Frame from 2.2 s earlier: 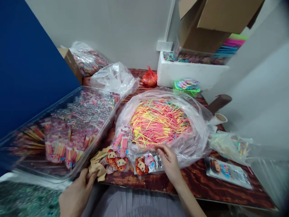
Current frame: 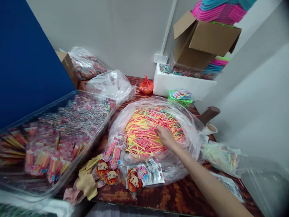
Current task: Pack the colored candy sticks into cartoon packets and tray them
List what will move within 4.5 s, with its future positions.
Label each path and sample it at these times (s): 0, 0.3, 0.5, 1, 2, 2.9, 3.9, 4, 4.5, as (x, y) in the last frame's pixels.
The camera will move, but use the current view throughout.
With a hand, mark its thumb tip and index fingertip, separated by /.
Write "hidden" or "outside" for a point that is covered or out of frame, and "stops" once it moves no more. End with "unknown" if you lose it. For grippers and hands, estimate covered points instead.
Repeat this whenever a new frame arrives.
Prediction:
bunch of pink candy sticks: (158, 131) (151, 139) (149, 148) (159, 150) hidden (155, 160) (156, 162) (158, 162) (166, 158)
right hand: (156, 132)/(155, 135) (150, 142)/(151, 147) (145, 154)/(148, 156) (156, 149)/(154, 150) (153, 159)/(147, 158) (154, 162)/(149, 161) (154, 162)/(149, 160) (153, 162)/(148, 160) (163, 157)/(161, 155)

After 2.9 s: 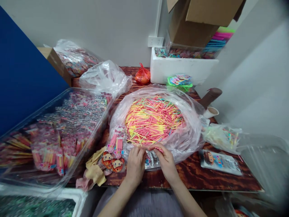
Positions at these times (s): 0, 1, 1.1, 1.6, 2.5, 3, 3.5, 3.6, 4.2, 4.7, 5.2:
cartoon candy packet: (148, 159) (146, 161) (146, 161) (142, 159) (131, 160) (133, 159) (130, 161) (128, 161) (129, 162) (129, 162) (122, 162)
bunch of pink candy sticks: (155, 147) (156, 148) (158, 148) (166, 144) (145, 141) (136, 151) (132, 154) (131, 155) (131, 158) (132, 154) (123, 157)
single pink candy stick: hidden hidden hidden hidden hidden hidden hidden (151, 122) (152, 125) (132, 151) hidden
left hand: (145, 154)/(148, 152) (146, 150)/(145, 149) (145, 149)/(145, 151) (140, 148)/(142, 146) (139, 149)/(141, 149) (135, 150)/(136, 145) (135, 155)/(137, 154) (134, 155)/(137, 154) (132, 158)/(137, 155) (136, 154)/(139, 152) (127, 159)/(129, 154)
right hand: (154, 149)/(149, 149) (154, 149)/(149, 147) (153, 149)/(148, 147) (162, 144)/(161, 142) (144, 138)/(141, 137) (140, 147)/(135, 145) (151, 127)/(147, 126) (152, 126)/(148, 125) (153, 125)/(152, 119) (144, 154)/(135, 151) (126, 161)/(119, 153)

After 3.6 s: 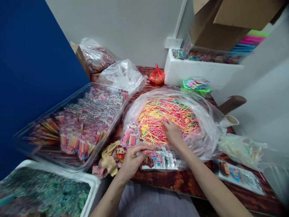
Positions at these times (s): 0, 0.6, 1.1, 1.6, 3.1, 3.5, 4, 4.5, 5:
cartoon candy packet: (146, 156) (146, 158) (149, 156) (140, 157) (126, 141) stops
bunch of pink candy sticks: (147, 151) (146, 155) (149, 150) (139, 152) (128, 134) (129, 137) stops
bunch of yellow and pink candy sticks: hidden hidden hidden hidden (174, 119) (180, 121) (173, 145) (171, 155) (175, 155)
single pink candy stick: (165, 123) (170, 125) (155, 147) hidden hidden hidden hidden hidden hidden
left hand: (150, 152)/(153, 151) (148, 155)/(153, 152) (153, 151)/(155, 149) (144, 154)/(145, 150) (143, 143)/(144, 135) (159, 135)/(161, 128) (172, 144)/(177, 137) (160, 157)/(164, 155) (161, 155)/(161, 145)
right hand: (166, 126)/(161, 125) (170, 126)/(170, 119) (165, 151)/(160, 147) (147, 156)/(141, 147) (175, 122)/(175, 123) (180, 123)/(179, 126) (166, 151)/(165, 155) (167, 155)/(164, 158) (169, 154)/(165, 156)

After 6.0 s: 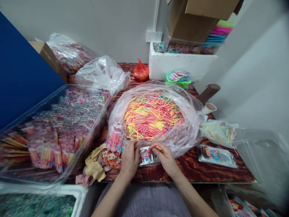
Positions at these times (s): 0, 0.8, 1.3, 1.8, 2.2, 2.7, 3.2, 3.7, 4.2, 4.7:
cartoon candy packet: (143, 154) (124, 147) (126, 151) (126, 154) (127, 156) (125, 155) (118, 153) (114, 144) (111, 142) (111, 142)
bunch of yellow and pink candy sticks: (158, 148) (157, 145) (155, 141) (146, 124) (144, 124) (132, 134) (127, 145) (115, 138) stops
bunch of yellow candy sticks: hidden hidden hidden hidden hidden hidden hidden (154, 124) (157, 121) (159, 119)
left hand: (138, 147)/(140, 144) (125, 135)/(125, 136) (130, 137)/(129, 141) (133, 141)/(135, 141) (135, 143)/(136, 141) (131, 143)/(132, 139) (128, 143)/(129, 139) (112, 134)/(109, 130) (110, 135)/(104, 127) (129, 137)/(126, 127)
right hand: (153, 148)/(149, 151) (152, 146)/(149, 149) (149, 141)/(146, 143) (146, 119)/(144, 121) (145, 119)/(142, 121) (136, 130)/(134, 125) (127, 139)/(124, 141) (157, 127)/(155, 126) (159, 123)/(158, 124) (157, 123)/(157, 126)

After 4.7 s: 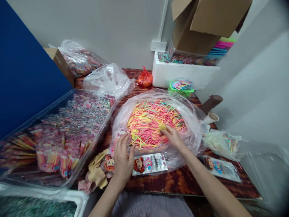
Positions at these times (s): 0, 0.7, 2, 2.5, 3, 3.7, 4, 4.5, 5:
cartoon candy packet: (149, 164) (149, 164) (150, 163) (149, 161) (143, 160) (137, 162) (138, 161) (139, 162) (137, 164)
bunch of yellow candy sticks: (163, 128) (158, 154) (162, 152) (162, 150) (159, 151) (158, 152) (162, 137) (154, 138) (146, 138)
left hand: (134, 145)/(131, 134) (149, 161)/(152, 154) (145, 154)/(147, 152) (143, 151)/(147, 150) (139, 148)/(140, 148) (137, 150)/(137, 150) (140, 150)/(141, 149) (142, 153)/(143, 150) (141, 153)/(143, 152)
right hand: (161, 132)/(160, 135) (154, 155)/(151, 157) (158, 153)/(154, 154) (157, 152)/(154, 152) (155, 153)/(152, 153) (153, 154)/(150, 154) (160, 136)/(158, 137) (153, 134)/(150, 136) (142, 140)/(138, 143)

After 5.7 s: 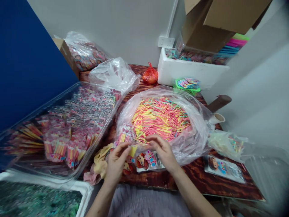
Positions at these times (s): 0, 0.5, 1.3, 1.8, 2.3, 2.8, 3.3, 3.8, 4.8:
cartoon candy packet: (131, 158) (122, 146) (127, 139) (120, 150) stops
cartoon candy packet: (149, 161) (149, 161) (149, 161) (149, 161) (149, 161) (149, 161) (149, 161) (149, 161) (156, 160)
bunch of yellow candy sticks: (133, 151) (121, 140) (124, 138) (119, 144) stops
bunch of pink and yellow candy sticks: hidden hidden hidden hidden hidden (165, 119) (170, 115) (158, 138) (167, 148)
left hand: (129, 147)/(130, 144) (121, 140)/(118, 133) (131, 138)/(128, 129) (151, 131)/(148, 121) (161, 127)/(157, 117) (145, 127)/(144, 121) (150, 128)/(150, 121) (157, 142)/(159, 130) (152, 150)/(153, 145)
right hand: (152, 140)/(147, 139) (155, 123)/(152, 123) (160, 120)/(157, 119) (165, 121)/(162, 121) (165, 122)/(163, 122) (164, 120)/(162, 122) (167, 117)/(164, 120) (155, 142)/(152, 145) (162, 148)/(158, 148)

